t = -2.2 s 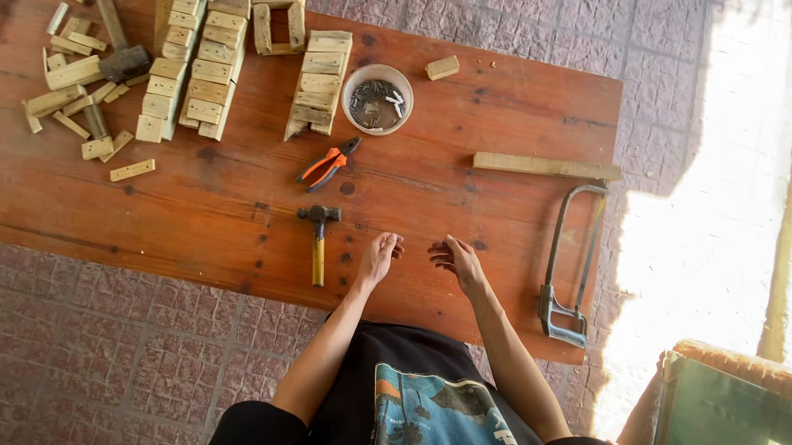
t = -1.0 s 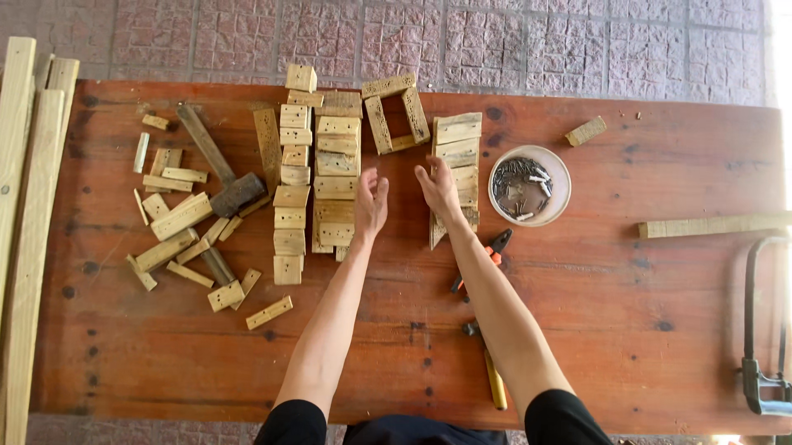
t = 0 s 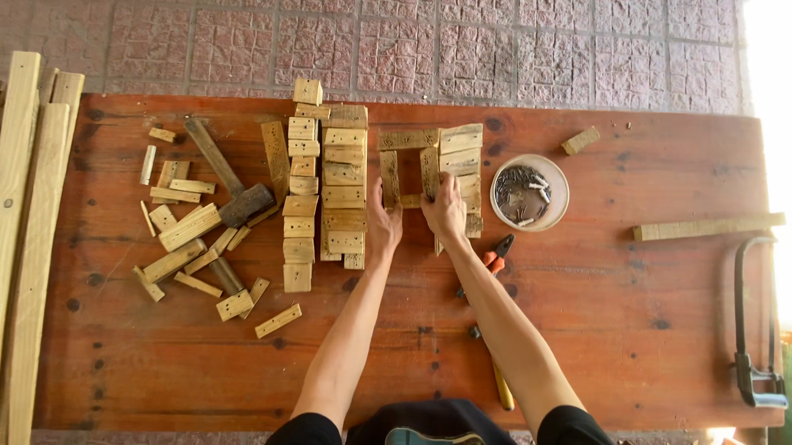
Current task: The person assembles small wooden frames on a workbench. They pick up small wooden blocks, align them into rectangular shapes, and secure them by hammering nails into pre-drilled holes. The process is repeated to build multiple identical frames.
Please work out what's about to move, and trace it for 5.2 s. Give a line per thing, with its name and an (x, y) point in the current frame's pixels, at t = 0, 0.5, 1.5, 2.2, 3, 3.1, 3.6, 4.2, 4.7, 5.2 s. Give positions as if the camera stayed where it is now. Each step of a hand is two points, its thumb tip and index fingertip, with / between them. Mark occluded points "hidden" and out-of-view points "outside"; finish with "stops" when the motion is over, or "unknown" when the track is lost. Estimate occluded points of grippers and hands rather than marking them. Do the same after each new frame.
small wooden frame: (410, 168) (433, 295) (427, 337) (423, 333) (419, 331) (419, 332) (419, 336) stops
left hand: (397, 202)/(379, 174) (416, 326)/(400, 298) (406, 366)/(399, 338) (401, 326)/(410, 305) (407, 355)/(405, 329) (406, 355)/(406, 329) (407, 361)/(407, 333) (406, 358)/(392, 328) (408, 359)/(393, 332) (393, 360)/(381, 339)
right hand: (426, 197)/(441, 176) (444, 325)/(464, 302) (438, 368)/(451, 351) (433, 337)/(441, 312) (427, 354)/(449, 343) (428, 358)/(449, 347) (430, 363)/(449, 350) (440, 377)/(448, 352) (439, 379)/(448, 352) (431, 364)/(438, 343)

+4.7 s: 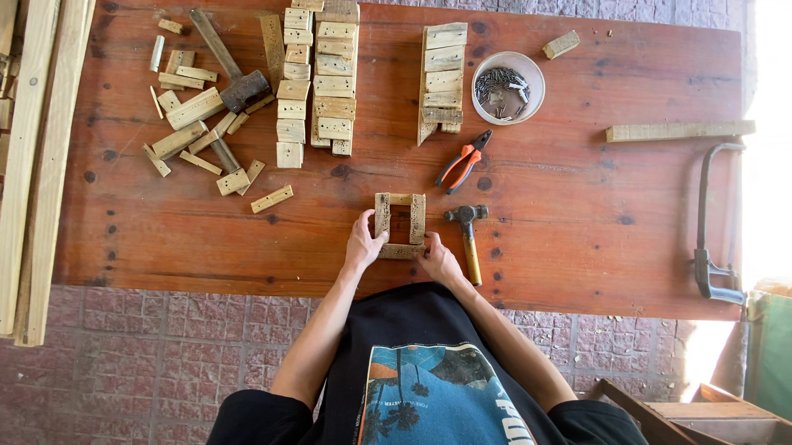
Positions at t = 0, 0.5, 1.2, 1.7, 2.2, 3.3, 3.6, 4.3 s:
small drilled wooden slat: (272, 199) (272, 199) (272, 199) (283, 198) (361, 211) (414, 204) (411, 206) (397, 199)
left hand: (386, 233)/(373, 209) (373, 237)/(364, 221) (262, 221)/(247, 203) (270, 215)/(267, 201) (343, 218)/(344, 204) (391, 217)/(387, 205) (393, 221)/(393, 212) (385, 211)/(385, 195)
right hand: (414, 254)/(424, 235) (406, 234)/(413, 218) (296, 218)/(305, 202) (295, 208)/(305, 193) (374, 221)/(385, 212) (422, 208)/(434, 189) (417, 209)/(404, 183) (404, 201)/(400, 189)

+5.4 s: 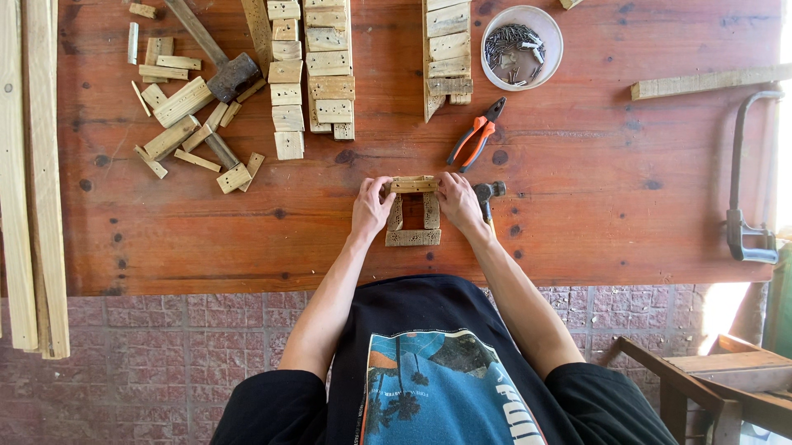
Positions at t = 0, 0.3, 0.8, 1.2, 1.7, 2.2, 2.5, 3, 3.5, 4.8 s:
small drilled wooden slat: (413, 184) (417, 202) (413, 184) stops
left hand: (393, 197)/(391, 183) (397, 208)/(394, 196) (393, 194)/(390, 182) (393, 195)/(390, 183) (393, 194)/(391, 182) (392, 194)/(387, 179) (395, 185)/(386, 174) (465, 119)/(463, 118) (499, 84)/(495, 87) (498, 76)/(495, 85)
right hand: (436, 194)/(434, 179) (440, 212)/(439, 196) (438, 194)/(435, 176) (437, 192)/(436, 177) (436, 191)/(437, 179) (437, 193)/(436, 174) (448, 187)/(450, 168) (515, 108)/(518, 98) (521, 57)/(523, 51) (511, 51)/(513, 51)

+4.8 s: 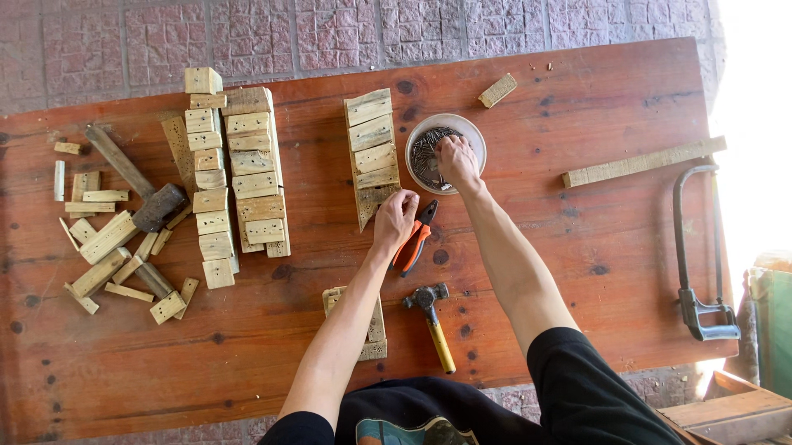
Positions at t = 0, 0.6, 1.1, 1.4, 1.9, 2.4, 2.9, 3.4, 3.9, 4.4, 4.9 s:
ball-peen hammer with yellow handle: (433, 321) (433, 321) (433, 321) (433, 321) (433, 321) (433, 321) (436, 322) (409, 329) (394, 327) stops
small metal nail: hidden (436, 191) (390, 269) (366, 303) (364, 302) (368, 294) (367, 298) (366, 299) (365, 300) hidden hidden
left hand: (416, 196)/(417, 200) (408, 207)/(410, 202) (389, 279)/(390, 276) (366, 312)/(367, 307) (363, 310)/(362, 309) (364, 298)/(365, 296) stops
right hand: (437, 153)/(439, 152) (428, 182)/(432, 180) (393, 274)/(400, 268) (371, 310)/(375, 303) (368, 307)/(372, 304) (404, 317)/(408, 313) (422, 327)/(439, 318) (400, 313)/(402, 321) (385, 310)/(388, 321) (381, 316)/(386, 324) (381, 316)/(387, 323)

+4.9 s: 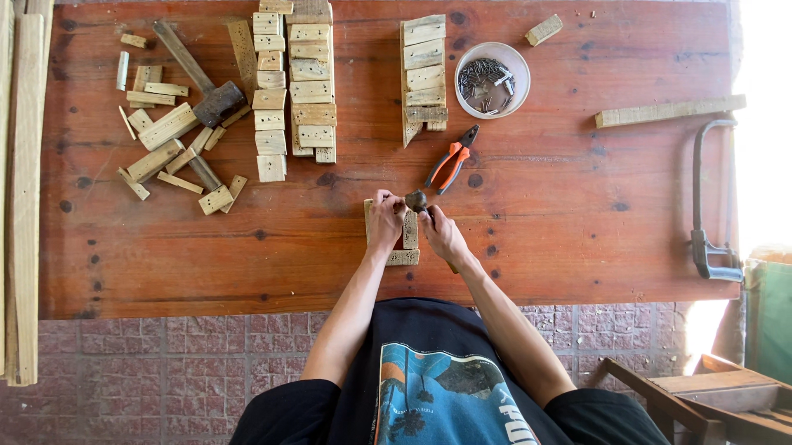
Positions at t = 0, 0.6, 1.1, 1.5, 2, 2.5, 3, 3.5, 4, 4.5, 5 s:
ball-peen hammer with yellow handle: (432, 227) (432, 227) (433, 226) (432, 226) (427, 228) (429, 230) (455, 235) stops
left hand: (404, 207)/(403, 205) (405, 208)/(405, 207) (398, 209)/(395, 210) (397, 208)/(395, 210) (398, 208)/(395, 208) (399, 209)/(395, 209) (400, 209)/(396, 209) (406, 209)/(403, 209) (407, 208)/(406, 208) (436, 188)/(434, 186) (478, 130)/(477, 132)
right hand: (424, 212)/(427, 224) (424, 213)/(427, 224) (426, 211)/(427, 221) (426, 212)/(427, 221) (421, 215)/(423, 221) (420, 217)/(423, 223) (446, 229)/(456, 230) (453, 228)/(464, 220) (449, 229)/(463, 221) (488, 183)/(490, 189) (501, 107)/(504, 103)

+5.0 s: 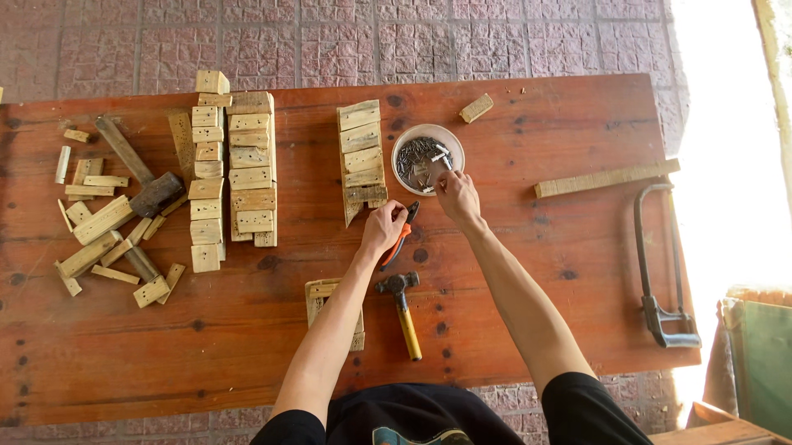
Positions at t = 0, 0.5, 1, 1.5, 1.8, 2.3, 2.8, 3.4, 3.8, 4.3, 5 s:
ball-peen hammer with yellow handle: (403, 309) (403, 309) (403, 309) (403, 309) (403, 309) (403, 309) (405, 308) (410, 304) (375, 314) (345, 313) (343, 313)
small metal nail: hidden hidden hidden (398, 222) (361, 269) (319, 298) (313, 291) stops
left hand: (410, 215)/(410, 215) (409, 195)/(410, 198) (402, 196)/(404, 199) (391, 234)/(390, 226) (361, 279)/(359, 271) (320, 301)/(321, 298) (312, 295)/(313, 293) stops
right hand: (436, 186)/(440, 181) (419, 160)/(421, 155) (418, 159)/(421, 159) (400, 222)/(405, 221) (362, 269)/(369, 269) (335, 300)/(346, 301) (390, 311)/(406, 304) (396, 311)/(408, 300) (363, 306)/(364, 309) (325, 307)/(332, 309) (324, 307)/(332, 306)

